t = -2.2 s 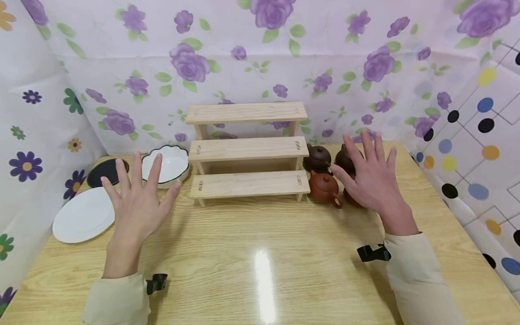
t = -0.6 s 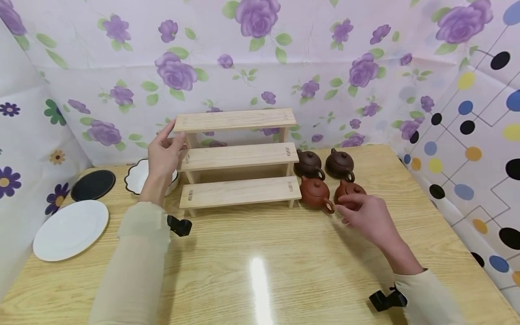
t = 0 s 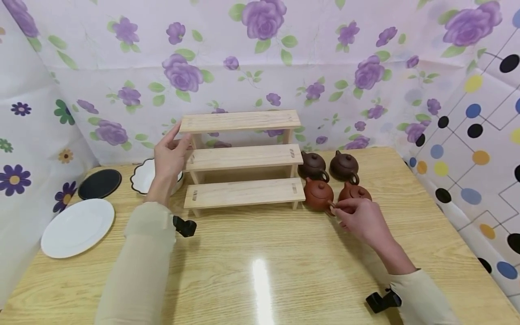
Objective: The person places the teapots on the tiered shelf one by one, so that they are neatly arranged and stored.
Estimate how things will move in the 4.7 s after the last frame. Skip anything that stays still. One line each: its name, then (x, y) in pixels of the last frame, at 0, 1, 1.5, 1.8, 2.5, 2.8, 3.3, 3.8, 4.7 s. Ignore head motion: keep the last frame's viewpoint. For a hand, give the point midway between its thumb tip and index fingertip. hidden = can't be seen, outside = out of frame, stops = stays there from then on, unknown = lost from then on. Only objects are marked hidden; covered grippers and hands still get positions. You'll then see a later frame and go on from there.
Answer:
red-brown clay teapot: (318, 195) (321, 190) (325, 177) (321, 175) (299, 159) (287, 152) (266, 137) (246, 129) (218, 118)
right hand: (328, 208) (330, 202) (339, 190) (338, 184) (319, 165) (308, 156) (287, 141) (267, 131) (240, 115)

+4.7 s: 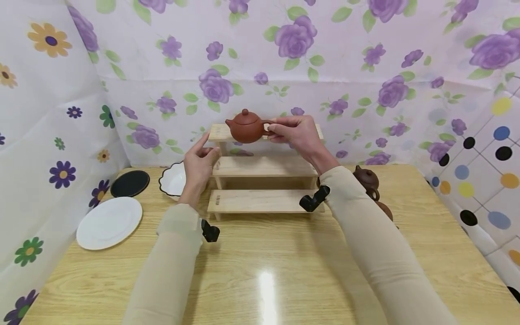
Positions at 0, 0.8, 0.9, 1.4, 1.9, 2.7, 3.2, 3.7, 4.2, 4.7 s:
red-brown clay teapot: (246, 127) (233, 121) (232, 121) (224, 121) stops
right hand: (266, 126) (252, 120) (250, 119) (242, 119) (242, 121) (244, 122) (250, 119) (286, 114) (324, 118) (358, 142)

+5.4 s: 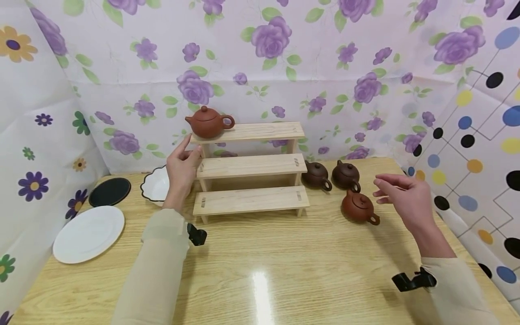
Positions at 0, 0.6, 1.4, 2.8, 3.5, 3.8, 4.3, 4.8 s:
red-brown clay teapot: (357, 208) (357, 208) (357, 208) (361, 207) (360, 203) (358, 197) (351, 181) (339, 175)
right hand: (368, 178) (373, 198) (368, 211) (371, 214) (371, 209) (370, 202) (365, 186) (354, 173)

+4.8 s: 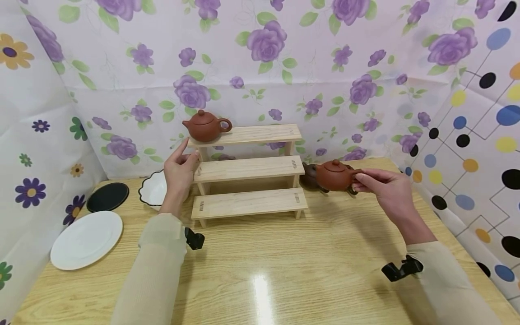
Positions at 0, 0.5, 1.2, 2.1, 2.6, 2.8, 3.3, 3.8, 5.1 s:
red-brown clay teapot: (335, 176) (320, 167) (305, 150) (288, 131) (276, 121) (276, 121) (272, 121) stops
right hand: (351, 174) (338, 166) (323, 149) (305, 129) (292, 119) (291, 117) (287, 118) stops

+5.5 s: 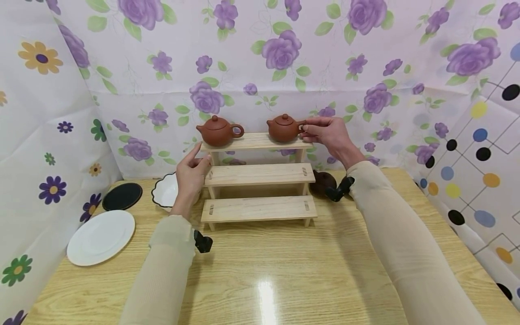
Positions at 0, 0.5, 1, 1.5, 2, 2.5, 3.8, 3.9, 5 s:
dark brown clay teapot: (323, 184) (323, 184) (323, 184) (323, 184) (323, 184) (323, 184) (324, 185) (324, 184) (332, 158)
left hand: (204, 148) (204, 148) (201, 151) (204, 173) (206, 179) stops
right hand: (299, 125) (303, 124) (328, 137) (339, 168) (336, 179) (333, 185) (333, 190) (333, 189) (348, 163)

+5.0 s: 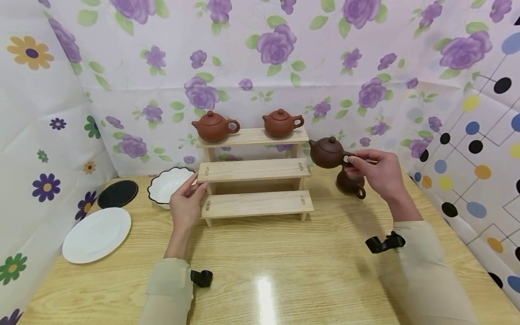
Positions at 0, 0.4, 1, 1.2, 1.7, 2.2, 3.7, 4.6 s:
dark brown clay teapot: (327, 153) (311, 144) (280, 156) (269, 160) (248, 162) (233, 162) (212, 163) (213, 163)
right hand: (343, 158) (329, 147) (299, 156) (288, 159) (267, 159) (252, 160) (229, 160) (244, 152)

